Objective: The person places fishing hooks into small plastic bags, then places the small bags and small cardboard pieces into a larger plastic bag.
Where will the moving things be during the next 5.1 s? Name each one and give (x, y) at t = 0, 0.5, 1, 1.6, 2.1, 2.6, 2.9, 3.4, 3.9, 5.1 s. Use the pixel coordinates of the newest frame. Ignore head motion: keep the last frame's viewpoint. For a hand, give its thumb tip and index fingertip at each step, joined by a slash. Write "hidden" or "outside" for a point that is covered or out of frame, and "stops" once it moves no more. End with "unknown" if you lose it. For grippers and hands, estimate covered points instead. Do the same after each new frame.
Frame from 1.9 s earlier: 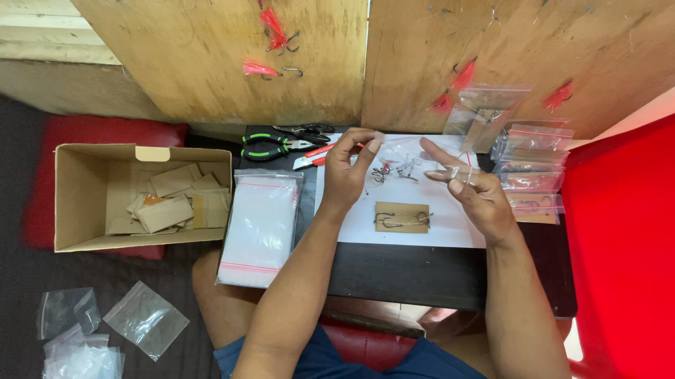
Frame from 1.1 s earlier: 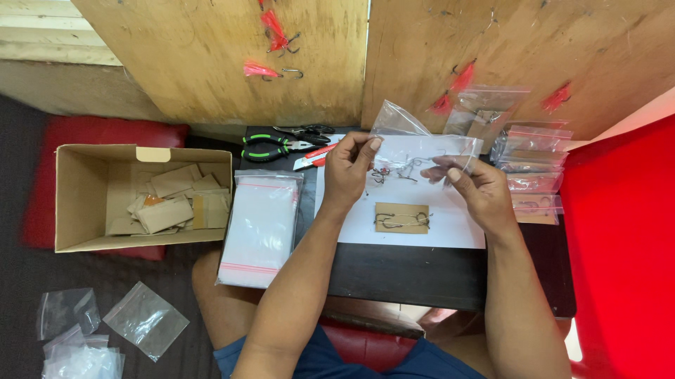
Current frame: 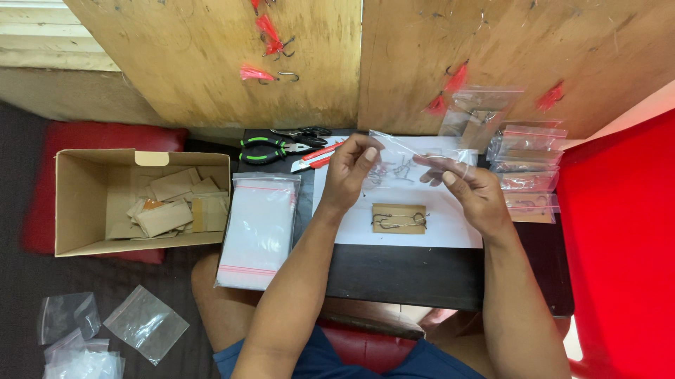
small clear zip bag: (416, 163) (409, 162) (409, 159) (403, 157) (401, 152) (385, 210) (347, 237) (324, 295) (328, 294) (310, 245)
left hand: (374, 149)/(382, 149) (363, 138)/(369, 147) (358, 137)/(367, 147) (353, 137)/(361, 141) (357, 142)/(327, 117) (418, 227)/(410, 167) (371, 267)/(340, 192) (348, 338)/(317, 249) (355, 335)/(322, 245) (374, 229)/(384, 192)
right hand: (445, 174)/(428, 155) (442, 171)/(432, 139) (438, 173)/(429, 164) (441, 167)/(439, 162) (443, 164)/(441, 161) (402, 209)/(398, 200) (418, 223)/(411, 209) (413, 218)/(406, 200) (409, 211)/(404, 197) (413, 215)/(415, 206)

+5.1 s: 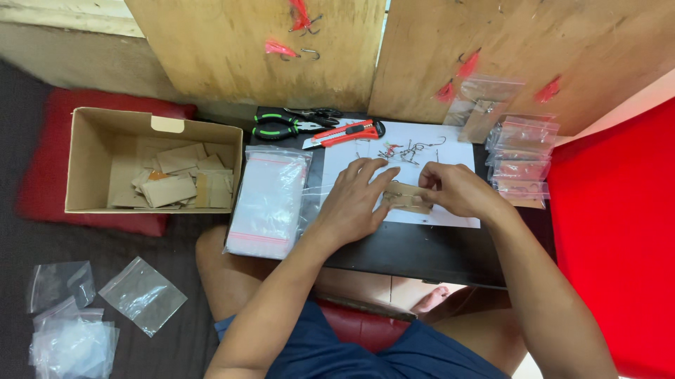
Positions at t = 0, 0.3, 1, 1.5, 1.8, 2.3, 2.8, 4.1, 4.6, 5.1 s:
small clear zip bag: (314, 208) (314, 208) (314, 208) (314, 208) (314, 208) (314, 208) (314, 208) (352, 212) (377, 215) (392, 217)
cardboard piece with fishing hooks: (408, 197) (419, 196) (426, 201) (418, 198) (416, 193) (416, 193) (415, 196) (403, 200) (407, 210) (409, 212)
left hand: (385, 207)/(397, 172) (387, 195)/(412, 165) (415, 198)/(422, 167) (403, 188)/(405, 174) (399, 182)/(400, 168) (397, 186)/(398, 172) (398, 190)/(400, 177) (372, 230)/(372, 168) (395, 234)/(395, 174) (411, 231)/(416, 176)
right hand: (421, 197)/(422, 190) (437, 200)/(437, 190) (438, 206)/(442, 193) (440, 195)/(441, 182) (434, 221)/(436, 211) (445, 194)/(447, 191) (447, 198)/(451, 192) (429, 209)/(427, 212) (433, 213)/(430, 214) (424, 211)/(422, 213)

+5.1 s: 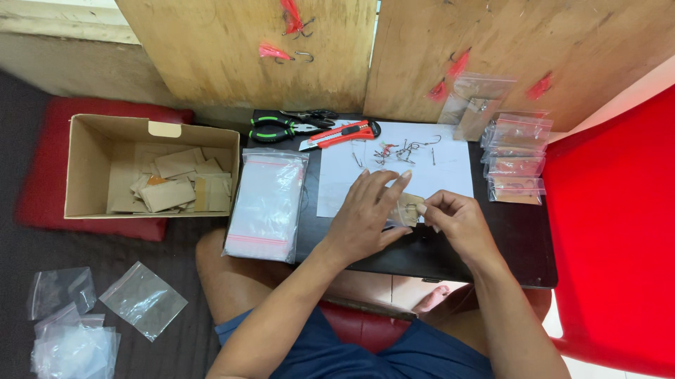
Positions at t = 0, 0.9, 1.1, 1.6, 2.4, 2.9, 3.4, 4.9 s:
small clear zip bag: (388, 214) (388, 210) (390, 204) (399, 206) (396, 173) (398, 167) (399, 177) (398, 183)
cardboard piece with fishing hooks: (406, 210) (395, 207) (394, 204) (393, 216) (388, 192) (399, 179) (405, 187) (405, 192)
left hand: (408, 228)/(411, 173) (392, 189)/(390, 155) (391, 187)/(393, 185) (403, 184)/(407, 186) (375, 154)/(381, 154) (394, 157)/(391, 148) (396, 162)/(390, 154) (394, 153)/(392, 152)
right hand: (421, 208)/(419, 210) (424, 203)/(417, 199) (420, 196)/(413, 195) (414, 206)/(415, 206) (425, 183)/(424, 153) (416, 166)/(415, 159) (420, 150)/(419, 149) (420, 154)/(423, 153)

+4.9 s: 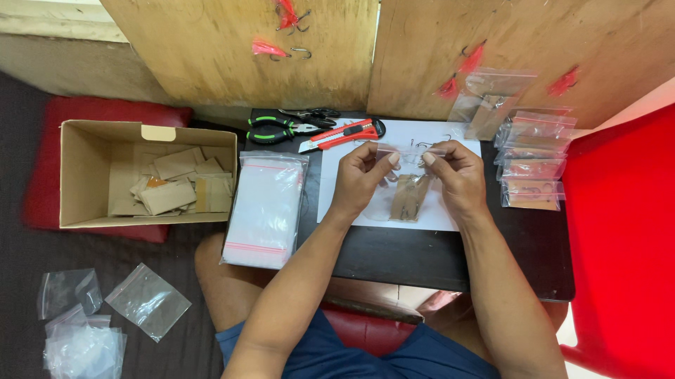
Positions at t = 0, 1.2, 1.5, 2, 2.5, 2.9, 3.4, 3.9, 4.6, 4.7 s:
small clear zip bag: (402, 186) (434, 169) (443, 159) (421, 152) (457, 146) (415, 189) (406, 201) stops
cardboard piece with fishing hooks: (409, 197) (429, 186) (434, 177) (407, 169) (442, 165) (409, 206) (407, 215) stops
left hand: (397, 156)/(395, 154) (409, 184)/(407, 175) (404, 184)/(404, 176) (369, 149)/(374, 141) (382, 164)/(381, 152) (406, 185)/(404, 175) (407, 170)/(404, 172) stops
right hand: (427, 155)/(430, 154) (443, 143)/(444, 144) (460, 138)/(464, 138) (455, 146)/(459, 146) (487, 138)/(492, 141) (421, 170)/(426, 169) (411, 170)/(412, 166) (417, 164)/(416, 160) (410, 169)/(412, 164) (410, 169)/(411, 165)

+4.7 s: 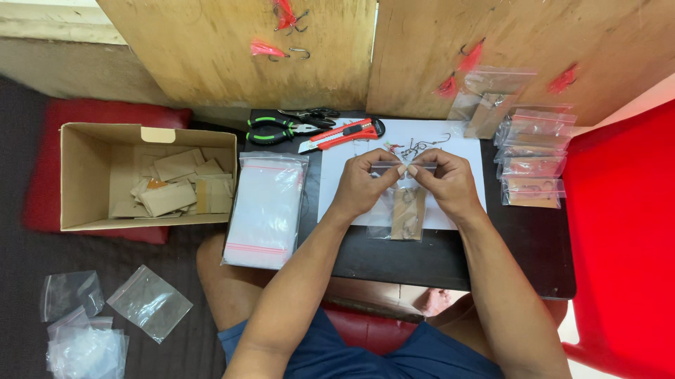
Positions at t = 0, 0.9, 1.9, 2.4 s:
small clear zip bag: (403, 199) (403, 197) (407, 188) (420, 163)
cardboard piece with fishing hooks: (408, 213) (410, 211) (413, 203) (403, 175)
left hand: (405, 167)/(402, 166) (402, 165)/(398, 164) (395, 157)/(398, 151) (389, 158)/(387, 153)
right hand: (410, 167)/(411, 163) (409, 167)/(410, 163) (421, 158)/(423, 155) (455, 147)/(455, 142)

